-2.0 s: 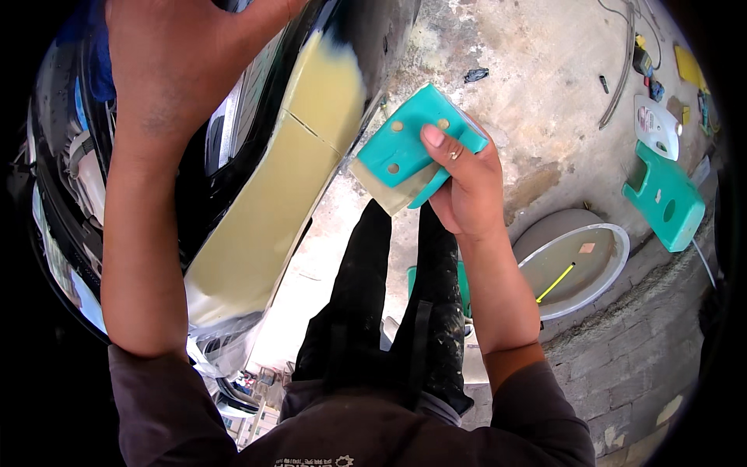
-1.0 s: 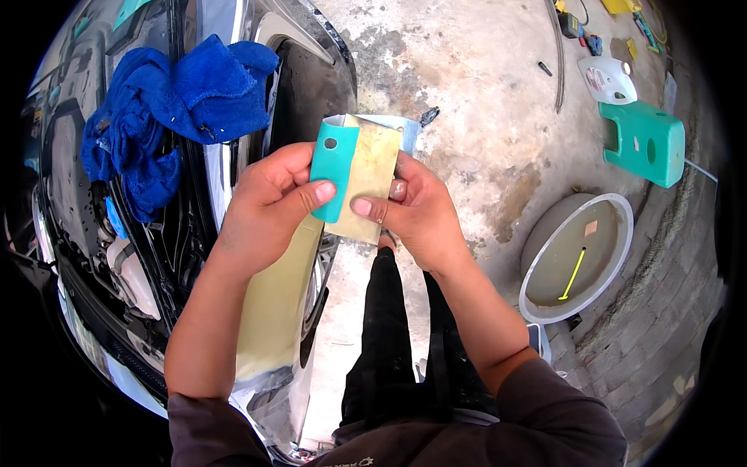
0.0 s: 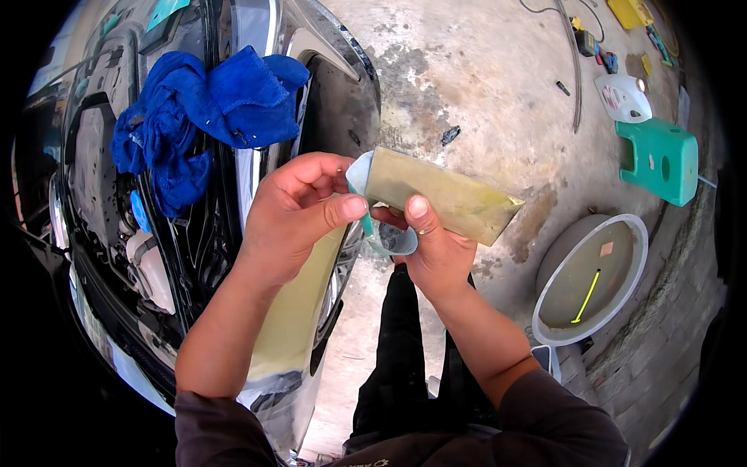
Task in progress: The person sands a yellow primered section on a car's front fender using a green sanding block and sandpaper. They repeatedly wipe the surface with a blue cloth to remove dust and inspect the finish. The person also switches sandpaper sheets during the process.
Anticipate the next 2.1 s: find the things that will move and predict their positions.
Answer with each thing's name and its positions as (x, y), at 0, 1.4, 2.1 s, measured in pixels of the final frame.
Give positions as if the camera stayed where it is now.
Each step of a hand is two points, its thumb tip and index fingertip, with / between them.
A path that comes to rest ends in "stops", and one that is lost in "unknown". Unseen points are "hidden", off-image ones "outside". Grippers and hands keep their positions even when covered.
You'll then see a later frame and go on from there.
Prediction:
green perforated sandpaper sheet: (379, 228) (385, 261) (340, 255)
beige plastic putty spreader: (441, 196) (440, 211) (366, 219)
left hand: (360, 205)/(363, 170) (371, 216)/(372, 208) (263, 176)/(220, 111)
right hand: (420, 193)/(408, 165) (394, 231)/(385, 208) (325, 237)/(332, 238)

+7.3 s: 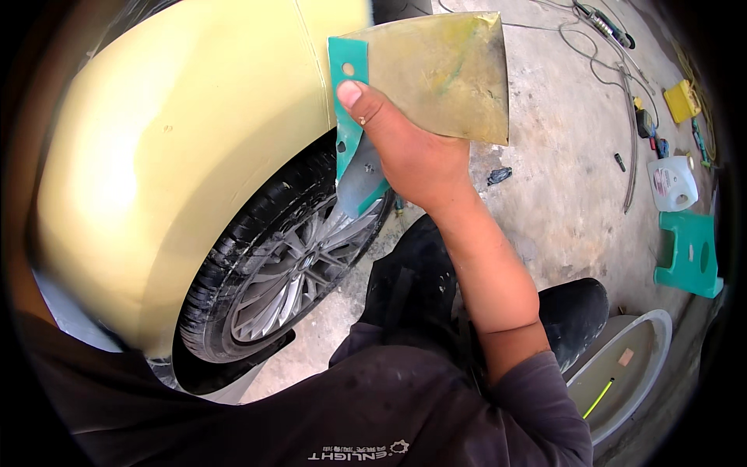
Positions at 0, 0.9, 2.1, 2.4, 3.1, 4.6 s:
green perforated sandpaper sheet: (350, 138) (347, 75) (349, 202) (389, 145) (358, 26) (370, 218)
beige plastic putty spreader: (432, 79) outside (402, 166) (472, 80) outside (418, 182)
right hand: (352, 90)/(352, 102) (326, 29)/(342, 26) (344, 174)/(351, 183) (381, 100)/(386, 77) outside (361, 191)/(367, 186)

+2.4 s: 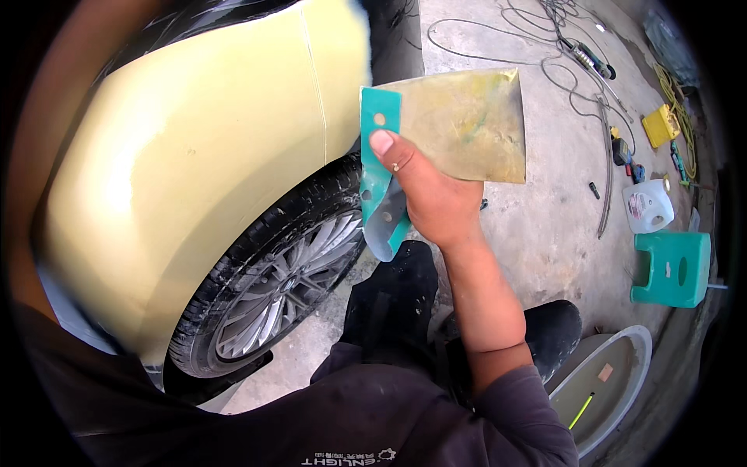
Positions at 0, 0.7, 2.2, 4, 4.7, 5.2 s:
green perforated sandpaper sheet: (377, 181) (359, 73) (354, 245) (355, 119) (342, 200) (319, 242)
beige plastic putty spreader: (453, 126) outside (399, 214) (425, 33) (413, 168) (348, 218)
right hand: (374, 141)/(379, 120) (333, 24)/(348, 21) (348, 220)/(353, 215) (341, 78)/(354, 82) (340, 176)/(345, 183) (316, 221)/(321, 219)

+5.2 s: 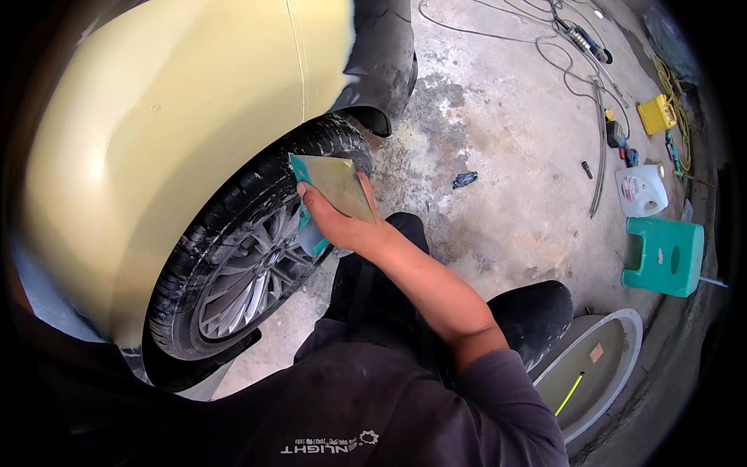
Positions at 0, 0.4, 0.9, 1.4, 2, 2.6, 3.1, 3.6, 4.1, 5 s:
green perforated sandpaper sheet: (306, 212) (359, 210) (393, 146) (446, 50) (384, 69) (355, 30) (232, 63) (236, 37) (246, 40) (254, 33)
beige plastic putty spreader: (336, 187) (412, 189) (451, 105) outside outside outside outside (410, 3) outside (420, 3)
right hand: (303, 190)/(308, 189) (359, 186)/(367, 176) (397, 118)/(392, 103) outside outside outside outside (303, 1)/(293, 7) outside/(289, 9) outside/(294, 22)

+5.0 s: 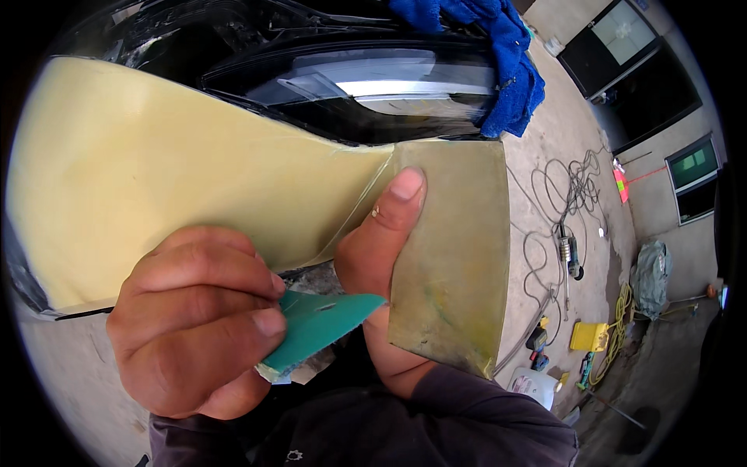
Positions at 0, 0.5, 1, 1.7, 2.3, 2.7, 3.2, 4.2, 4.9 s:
green perforated sandpaper sheet: (315, 325) (320, 320) (319, 315) (327, 309) (339, 308) (334, 310) stops
beige plastic putty spreader: (449, 255) (440, 258) (440, 260) (471, 237) (460, 249) (448, 257) (502, 258) (479, 235) (482, 241)
left hand: (305, 358)/(261, 324) (314, 352)/(264, 322) (315, 354)/(264, 316) (327, 338)/(282, 305) (353, 350)/(288, 314) (349, 351)/(284, 315) (317, 338)/(283, 318) (324, 344)/(281, 319) (326, 339)/(285, 318)
right hand: (380, 174)/(356, 162) (363, 188)/(349, 171) (394, 216)/(369, 216) (418, 172)/(379, 137) (359, 208)/(355, 175) (442, 182)/(393, 164) (504, 229)/(458, 191) (459, 178)/(415, 194) (474, 185)/(423, 182)

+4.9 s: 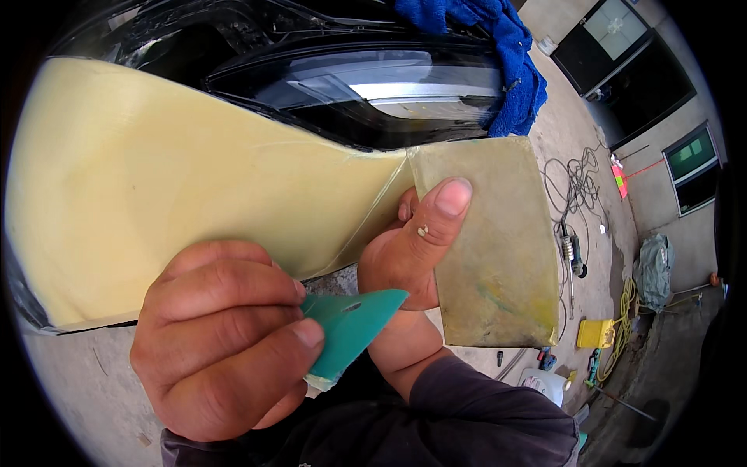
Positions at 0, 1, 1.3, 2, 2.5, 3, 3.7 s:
green perforated sandpaper sheet: (345, 327) (348, 324) (345, 325) (288, 348) (254, 338) (267, 357) (323, 368)
beige plastic putty spreader: (490, 243) (475, 242) (454, 251) (349, 305) (270, 336) (456, 304) (483, 392)
left hand: (342, 353)/(297, 333) (345, 379)/(303, 322) (327, 347)/(302, 321) (223, 397)/(206, 335) (185, 360)/(155, 317) (174, 354)/(133, 268) (316, 323)/(329, 314)
right hand: (482, 186)/(428, 185) (441, 173)/(386, 179) (377, 187)/(372, 175) (319, 264)/(329, 270) (275, 302)/(285, 309) (440, 297)/(435, 300) (469, 195)/(513, 165)

